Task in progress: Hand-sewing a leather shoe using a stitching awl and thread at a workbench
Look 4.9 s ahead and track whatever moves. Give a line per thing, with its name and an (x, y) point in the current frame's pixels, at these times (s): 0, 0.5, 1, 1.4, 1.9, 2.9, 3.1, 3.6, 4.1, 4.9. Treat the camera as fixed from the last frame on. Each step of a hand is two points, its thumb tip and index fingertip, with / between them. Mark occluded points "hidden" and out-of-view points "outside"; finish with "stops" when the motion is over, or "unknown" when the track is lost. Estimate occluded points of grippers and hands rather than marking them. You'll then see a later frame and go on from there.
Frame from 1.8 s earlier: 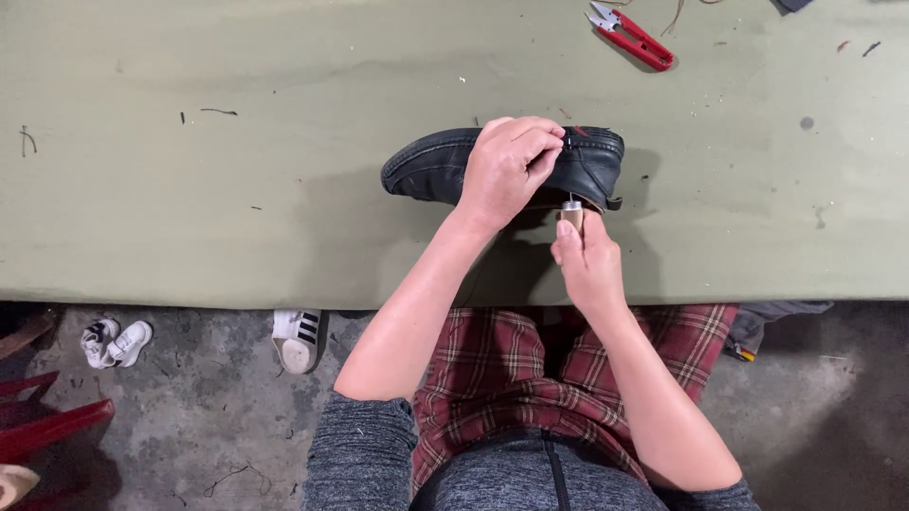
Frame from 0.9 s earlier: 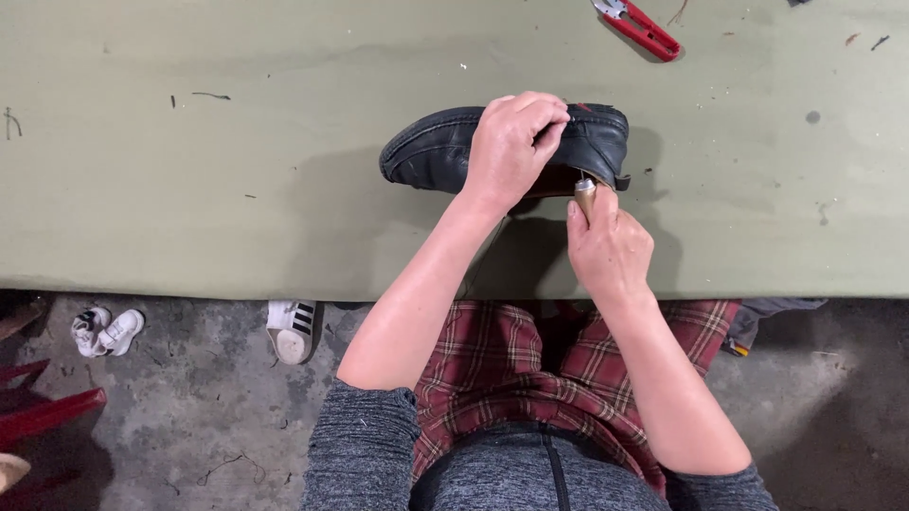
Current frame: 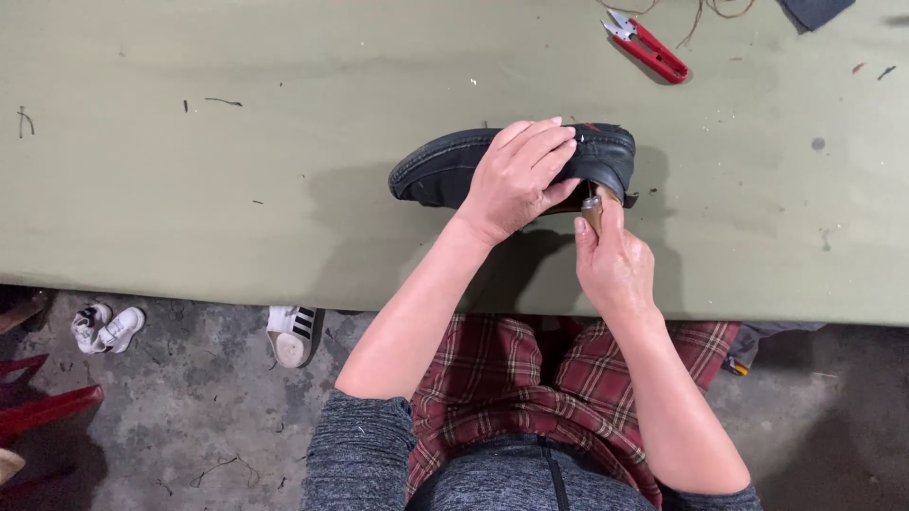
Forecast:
wooden-handled stitching awl: (592, 210) (589, 226) (587, 227) (589, 228) (586, 223) (584, 221) (589, 216) (590, 216) (587, 220) (598, 219)
left hand: (586, 184)/(576, 141) (587, 210)/(579, 161) (588, 209)/(578, 163) (582, 199)/(576, 163) (568, 163)/(571, 150) (566, 153)/(571, 147) (567, 152)/(571, 147) (565, 153)/(570, 145) (561, 152)/(570, 141) (558, 135)/(563, 119)
right hand: (579, 221)/(599, 196) (573, 240)/(589, 214) (577, 237)/(586, 218) (587, 230)/(580, 225) (590, 218)/(575, 219) (598, 214)/(567, 211) (588, 219)/(578, 210) (586, 218)/(584, 209) (597, 212)/(570, 210) (598, 225)/(581, 219)

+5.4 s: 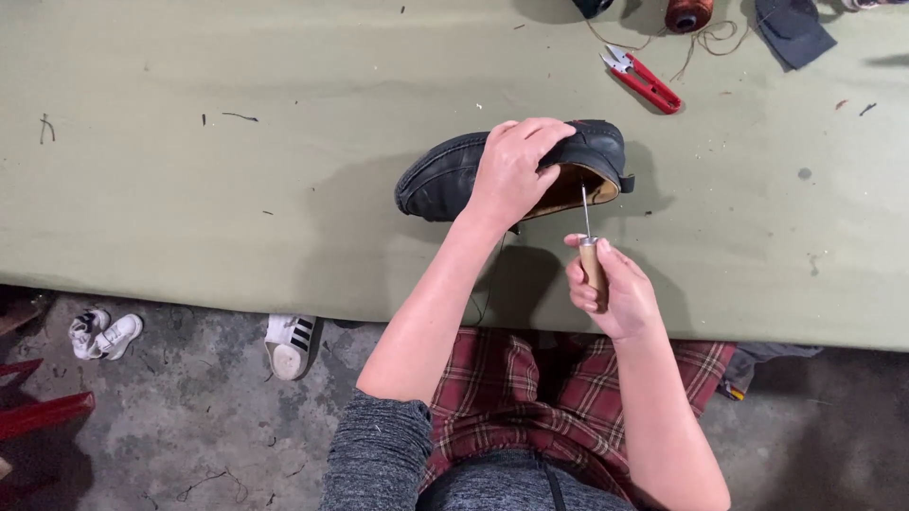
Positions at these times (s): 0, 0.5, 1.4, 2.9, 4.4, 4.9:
wooden-handled stitching awl: (589, 248) (615, 229) (642, 264) (662, 237) hidden (675, 246)
dark sewing thread: (491, 270) (492, 256) (606, 191) (575, 184) (590, 167) (590, 157)
left hand: (552, 165)/(568, 134) (552, 156)/(574, 124) (537, 145)/(564, 122) (531, 134)/(553, 104) (534, 142)/(552, 118) (548, 141)/(553, 111)
right hand: (601, 243)/(572, 238) (601, 231)/(616, 217) (651, 261)/(635, 255) (668, 235)/(656, 248) (597, 172)/(589, 176) (592, 161)/(591, 162)

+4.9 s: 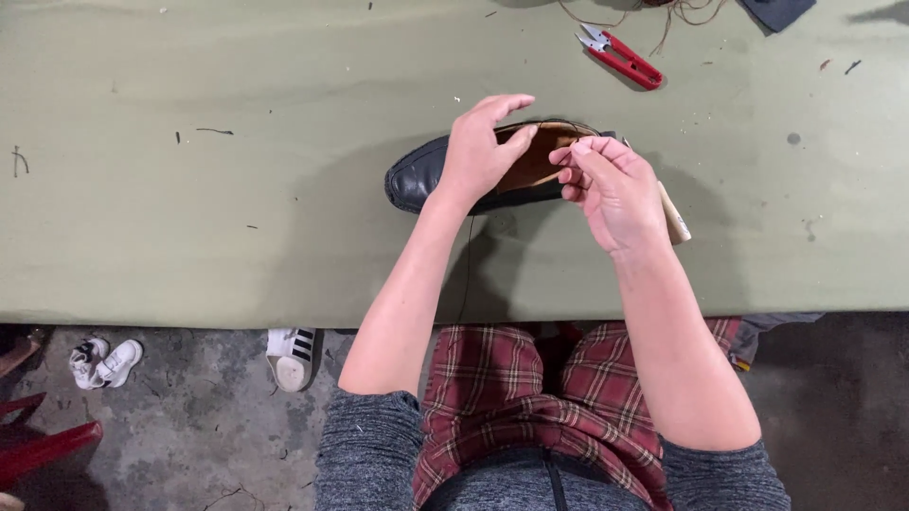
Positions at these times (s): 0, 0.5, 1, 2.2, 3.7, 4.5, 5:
dark sewing thread: (572, 143) (578, 147) (569, 170) (547, 168) (559, 148) (562, 142) (570, 147)
left hand: (529, 130)/(531, 100) (535, 174)/(533, 154) (555, 193)/(560, 180) (541, 177)/(546, 167) (550, 159)/(556, 140) (552, 156)/(559, 141) (561, 162)/(572, 146)
right hand: (575, 147)/(574, 148) (588, 146)/(584, 146) (583, 159)/(583, 159) (559, 171)/(558, 159) (562, 155)/(561, 151) (567, 149)/(564, 144) (571, 151)/(571, 151)

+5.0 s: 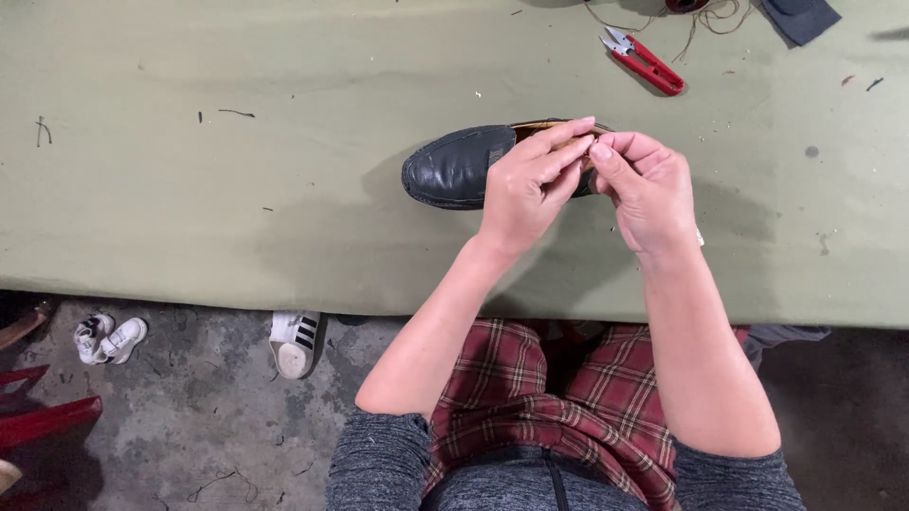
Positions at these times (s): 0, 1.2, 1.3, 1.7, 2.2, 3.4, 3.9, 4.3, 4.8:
left hand: (584, 156)/(596, 139) (569, 151)/(582, 123) (564, 141)/(589, 125) (571, 147)/(578, 146) (582, 162)/(582, 148) (564, 148)/(568, 148) (570, 146)/(572, 142) (574, 154)/(572, 146) (580, 161)/(575, 151)
right hand: (594, 147)/(593, 147) (599, 148)/(598, 151) (600, 145)/(600, 154) (595, 150)/(594, 152) (592, 143)/(593, 145) (587, 148)/(587, 124) (586, 148)/(587, 146) (595, 148)/(594, 147) (598, 148)/(595, 150)

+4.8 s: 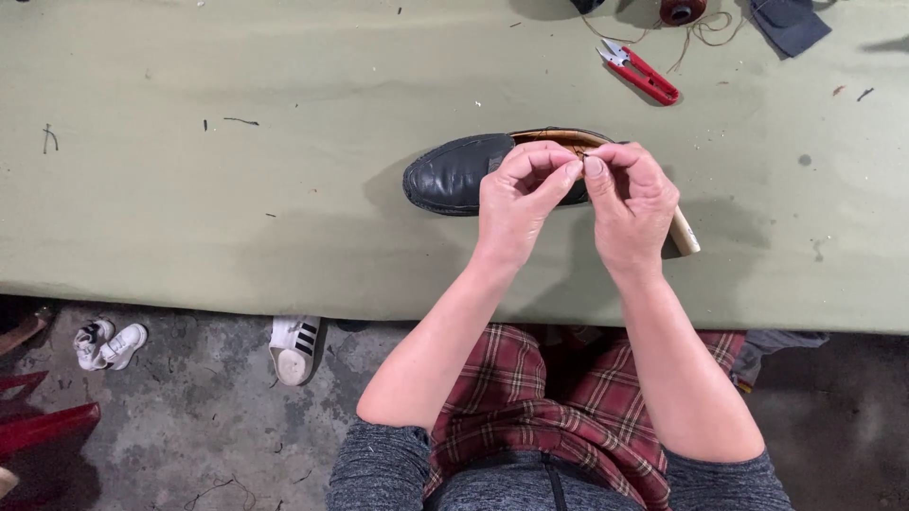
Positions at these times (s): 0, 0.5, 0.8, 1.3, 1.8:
left hand: (577, 169)/(572, 158) (578, 171)/(574, 148) (561, 161)/(560, 149) (544, 150)/(545, 127) (563, 167)/(573, 144)
right hand: (595, 156)/(592, 158) (585, 160)/(584, 160) (584, 161)/(586, 158) (588, 159)/(588, 155) (586, 160)/(572, 152)

